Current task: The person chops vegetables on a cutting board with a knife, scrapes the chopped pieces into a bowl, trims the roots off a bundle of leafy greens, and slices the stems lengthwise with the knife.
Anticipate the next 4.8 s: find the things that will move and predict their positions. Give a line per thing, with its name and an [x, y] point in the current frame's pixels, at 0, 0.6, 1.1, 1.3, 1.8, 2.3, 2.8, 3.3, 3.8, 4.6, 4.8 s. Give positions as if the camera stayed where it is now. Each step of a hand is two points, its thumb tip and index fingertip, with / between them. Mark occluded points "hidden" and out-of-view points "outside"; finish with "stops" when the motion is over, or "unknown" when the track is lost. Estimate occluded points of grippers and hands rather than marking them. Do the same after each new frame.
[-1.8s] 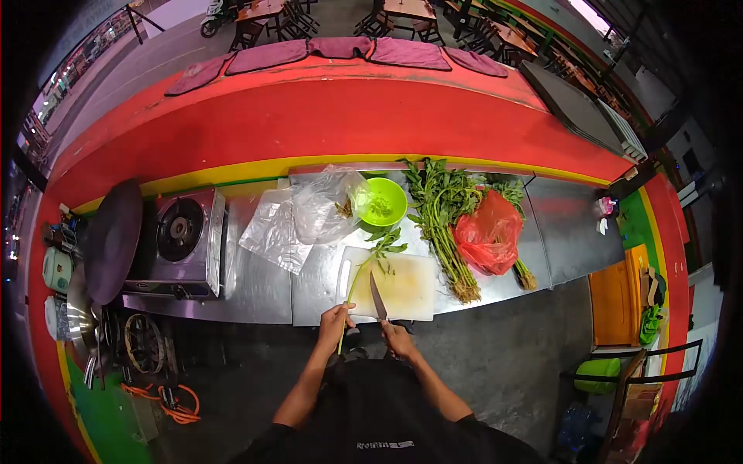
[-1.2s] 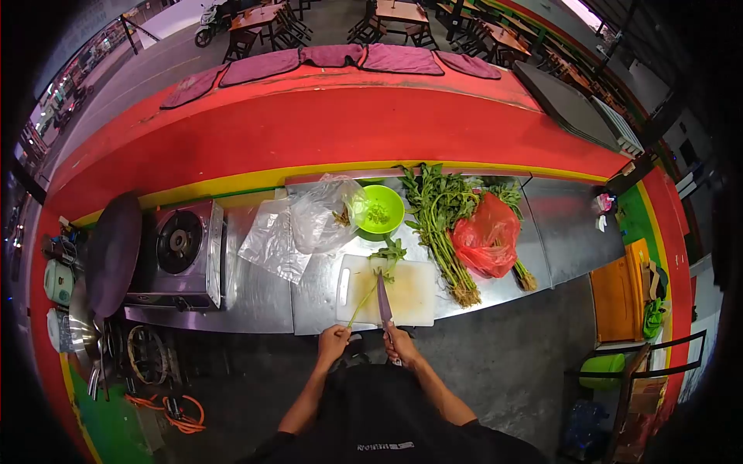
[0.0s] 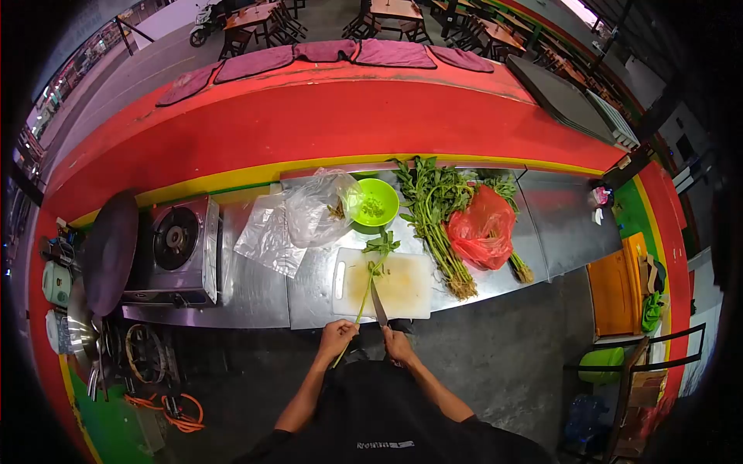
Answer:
single green vegetable stalk: [363, 303] [361, 300] [348, 298] [352, 299] [353, 306] [354, 308] [355, 312] [342, 302] [348, 304] [351, 306] [354, 306]
left hand: [357, 327]/[356, 329] [352, 324]/[357, 325] [341, 320]/[346, 322] [347, 323]/[352, 326] [345, 337]/[346, 339] [347, 338]/[347, 340] [347, 342]/[347, 344] [337, 331]/[330, 329] [340, 337]/[334, 335] [345, 337]/[340, 332] [351, 334]/[345, 327]
right hand: [385, 325]/[385, 344] [384, 325]/[388, 342] [388, 323]/[387, 340] [390, 320]/[387, 336] [377, 321]/[379, 335] [376, 322]/[380, 336] [376, 322]/[384, 332] [375, 321]/[381, 336] [379, 318]/[377, 335] [375, 313]/[371, 331] [374, 313]/[372, 331]

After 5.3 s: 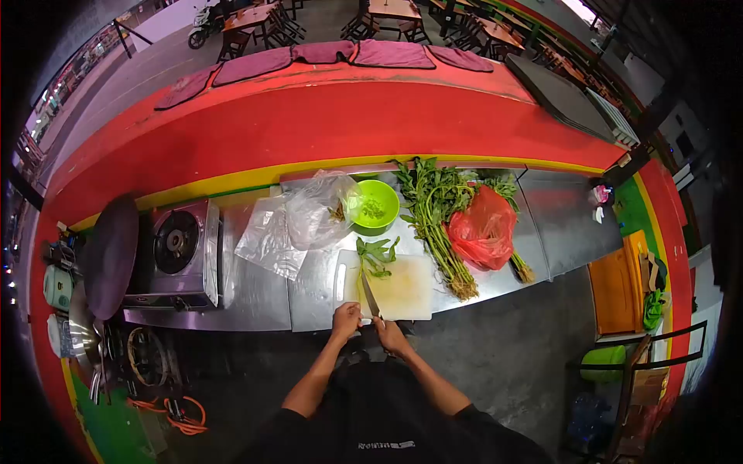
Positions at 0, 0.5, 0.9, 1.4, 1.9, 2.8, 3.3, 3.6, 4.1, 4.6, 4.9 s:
kitchen knife: [371, 303] [370, 304] [373, 304] [381, 309] [374, 309] [375, 310] [376, 312] [379, 314] [406, 284] [400, 294] [403, 296]
single green vegetable stalk: [358, 293] [359, 299] [352, 302] [350, 304] [348, 307] [352, 311] [358, 319] [336, 309] [348, 297] [342, 304] [344, 296]
small pile of green leaves: [376, 255] [376, 255] [376, 255] [376, 255] [376, 255] [376, 255] [376, 255] [376, 255] [376, 255] [360, 267] [360, 260]
left hand: [359, 305]/[360, 305] [359, 310]/[362, 310] [352, 314]/[354, 314] [350, 319]/[347, 318] [348, 322]/[345, 322] [351, 324]/[349, 324] [358, 332]/[356, 330] [337, 315]/[335, 315] [352, 301]/[352, 301] [343, 310]/[343, 310] [345, 303]/[345, 302]
right hand: [375, 318]/[377, 329] [373, 319]/[379, 327] [377, 318]/[381, 321] [387, 322]/[391, 337] [380, 324]/[388, 335] [380, 325]/[392, 331] [378, 325]/[391, 330] [387, 330]/[397, 338] [409, 293]/[411, 303] [409, 308]/[410, 315] [408, 310]/[409, 319]

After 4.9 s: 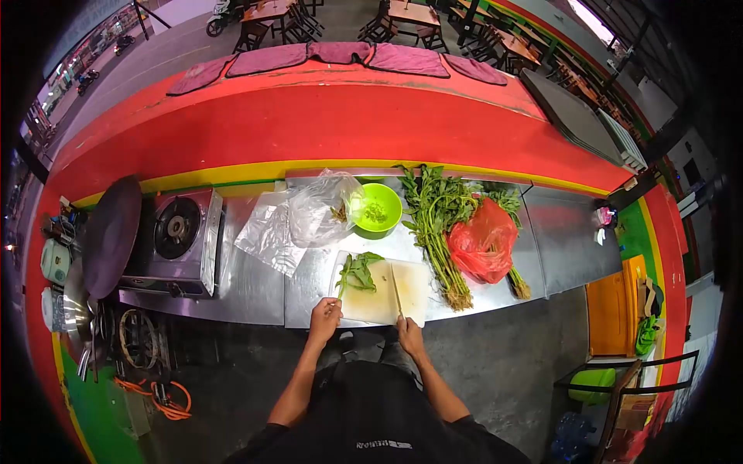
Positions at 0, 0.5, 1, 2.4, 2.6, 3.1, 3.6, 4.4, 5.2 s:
kitchen knife: [398, 302] [394, 302] [416, 288] [391, 271] [385, 278] [392, 280] [385, 279] [368, 298] [392, 298]
single green vegetable stalk: [339, 297] [349, 304] [352, 285] [363, 288] [365, 291] [373, 290] [369, 289] [370, 301] [383, 308]
left hand: [340, 303]/[339, 303] [349, 289]/[356, 286] [338, 262]/[346, 258] [365, 292]/[369, 288] [367, 294]/[373, 292] [375, 294]/[382, 292] [370, 291]/[378, 288] [366, 300]/[371, 303] [388, 307]/[387, 306]
right hand: [401, 316]/[402, 325] [393, 324]/[391, 332] [409, 323]/[394, 320] [394, 323]/[392, 291] [392, 333]/[388, 299] [399, 336]/[397, 303] [391, 333]/[390, 297] [379, 344]/[379, 312] [394, 348]/[399, 314]

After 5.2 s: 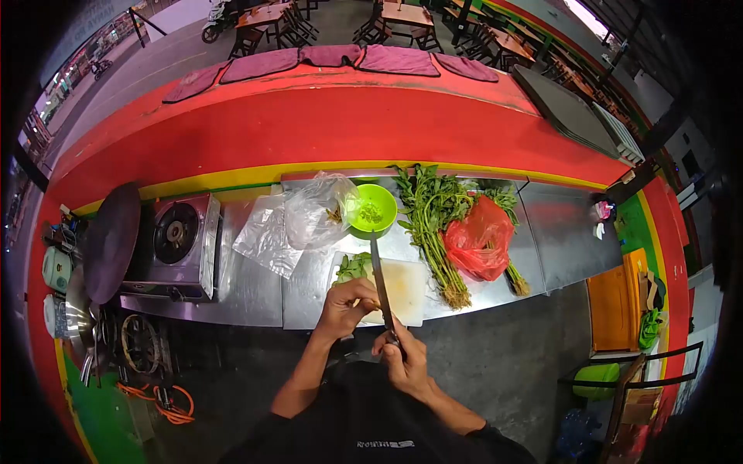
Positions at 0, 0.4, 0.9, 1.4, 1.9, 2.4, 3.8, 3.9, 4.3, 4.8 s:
kitchen knife: [382, 295] [389, 290] [376, 295] [369, 292] [373, 290] [377, 293] [384, 282] [384, 282] [373, 284] [375, 278]
left hand: [379, 304]/[378, 303] [383, 310]/[387, 307] [369, 300]/[377, 301] [361, 292]/[368, 294] [371, 301]/[373, 304] [373, 296]/[376, 300] [375, 282]/[377, 290] [374, 281]/[376, 290] [365, 277]/[371, 284] [371, 293]/[373, 298]
right hand: [385, 344]/[389, 311] [392, 341]/[399, 307] [382, 344]/[384, 312] [376, 341]/[377, 310] [379, 340]/[381, 308] [383, 341]/[387, 310] [388, 328]/[392, 297] [387, 328]/[391, 297] [377, 331]/[381, 301] [378, 325]/[383, 295]

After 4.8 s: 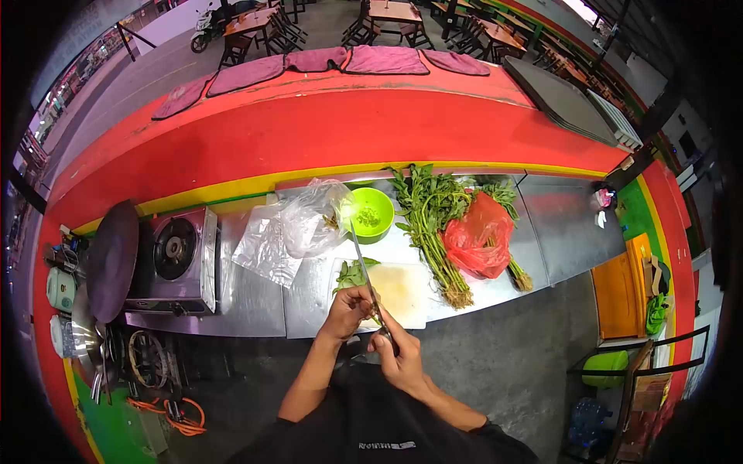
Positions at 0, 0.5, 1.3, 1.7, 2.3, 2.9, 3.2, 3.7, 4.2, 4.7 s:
kitchen knife: [370, 290] [366, 289] [373, 291] [376, 294] [391, 289] [377, 297] [385, 294] [380, 296] [387, 293] [385, 292]
left hand: [367, 304]/[371, 308] [359, 296]/[366, 302] [366, 302]/[371, 306] [373, 300]/[374, 304] [385, 303]/[388, 308] [374, 298]/[364, 303] [379, 309]/[380, 312] [375, 298]/[375, 304] [384, 310]/[385, 312] [381, 305]/[388, 304]
right hand: [376, 337]/[380, 306] [376, 335]/[375, 306] [377, 337]/[380, 307] [382, 337]/[384, 308] [394, 335]/[397, 306] [385, 342]/[386, 314] [391, 340]/[391, 312] stops

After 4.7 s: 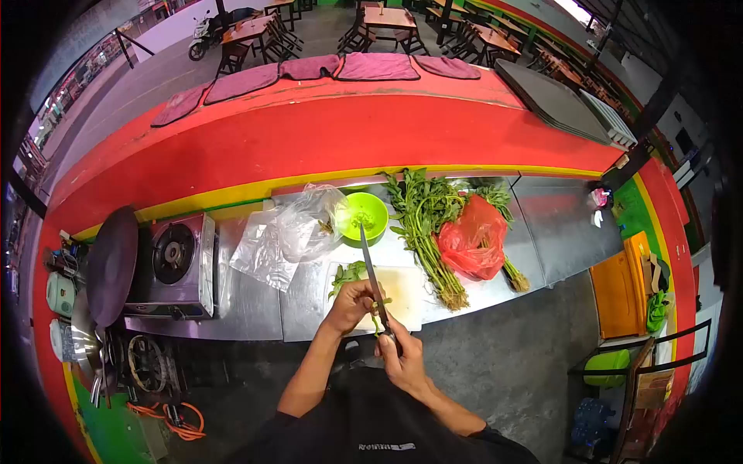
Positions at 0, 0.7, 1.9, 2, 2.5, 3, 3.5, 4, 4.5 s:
left hand: [371, 302]/[379, 302] [371, 304]/[376, 307] [365, 305]/[369, 305] [365, 301]/[369, 304] [370, 304]/[378, 306] [371, 310]/[374, 314] [363, 307]/[368, 314] [363, 321]/[365, 324] [366, 315]/[372, 315]

